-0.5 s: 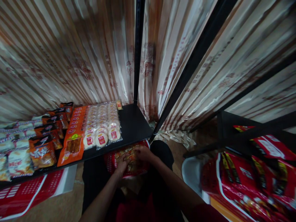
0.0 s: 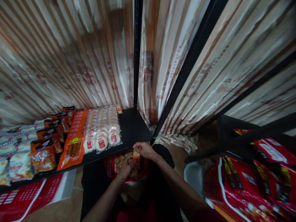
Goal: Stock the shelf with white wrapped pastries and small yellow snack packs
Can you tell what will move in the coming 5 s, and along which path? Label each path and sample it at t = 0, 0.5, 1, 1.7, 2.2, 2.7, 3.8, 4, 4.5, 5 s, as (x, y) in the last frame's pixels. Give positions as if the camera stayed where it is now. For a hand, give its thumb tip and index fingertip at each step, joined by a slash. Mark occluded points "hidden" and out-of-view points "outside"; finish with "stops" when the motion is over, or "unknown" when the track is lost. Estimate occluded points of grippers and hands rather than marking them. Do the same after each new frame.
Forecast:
small yellow snack pack: (136, 155) (133, 144) (133, 137) (132, 133) (131, 127) (130, 122) (129, 112) (129, 111) (127, 107) (125, 107)
left hand: (137, 160)/(135, 159) (135, 148)/(133, 147) (134, 140)/(134, 139) (132, 136)/(132, 136) (131, 130)/(131, 129) unknown
right hand: (136, 149)/(133, 148) (137, 137)/(136, 135) (137, 139)/(135, 136) (136, 135)/(135, 133) (135, 132)/(133, 126) (134, 127)/(132, 124) (132, 117)/(131, 115) (132, 115)/(131, 114) (130, 112)/(129, 111) (128, 111)/(127, 109)

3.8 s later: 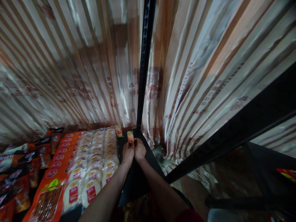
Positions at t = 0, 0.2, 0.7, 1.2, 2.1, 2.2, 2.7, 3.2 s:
small yellow snack pack: (130, 137) (130, 135) (128, 130) (125, 129) stops
left hand: (133, 145)/(133, 142) (133, 142)/(133, 139) (131, 137)/(130, 134) (128, 136)/(128, 134) (127, 137)/(128, 135) (127, 138)/(129, 136) (130, 145)/(131, 142) (134, 162)/(136, 157)
right hand: (135, 144)/(133, 141) (134, 141)/(133, 139) (132, 136)/(131, 134) (129, 135)/(128, 131) (129, 135)/(127, 130) (129, 136)/(128, 131) (133, 143)/(129, 137) (135, 158)/(131, 152)

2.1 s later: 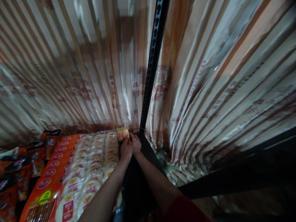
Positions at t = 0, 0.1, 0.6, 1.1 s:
left hand: (129, 142)/(131, 139) (129, 142)/(132, 140) (133, 151)/(134, 148) (138, 172)/(140, 166)
right hand: (131, 140)/(129, 134) (132, 140)/(130, 134) (135, 149)/(132, 141) (138, 167)/(134, 159)

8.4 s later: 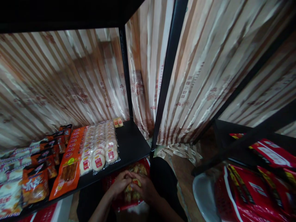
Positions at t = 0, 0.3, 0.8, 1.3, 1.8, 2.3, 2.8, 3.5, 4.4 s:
small yellow snack pack: (135, 182) (133, 174) (132, 162) (131, 152) (130, 145) (130, 134) (129, 125) (127, 120) (124, 120)
left hand: (131, 181)/(132, 179) (131, 172)/(132, 168) (130, 158)/(128, 157) (129, 154)/(128, 152) (129, 151)/(129, 145) (130, 140)/(129, 135) (129, 131)/(128, 128) (127, 126)/(127, 124) (126, 125)/(124, 123)
right hand: (132, 185)/(129, 174) (134, 174)/(131, 169) (134, 163)/(132, 158) (133, 155)/(131, 150) (132, 148)/(132, 144) (132, 136)/(132, 133) (132, 129)/(132, 125) (129, 125)/(129, 121) (128, 124)/(127, 121)

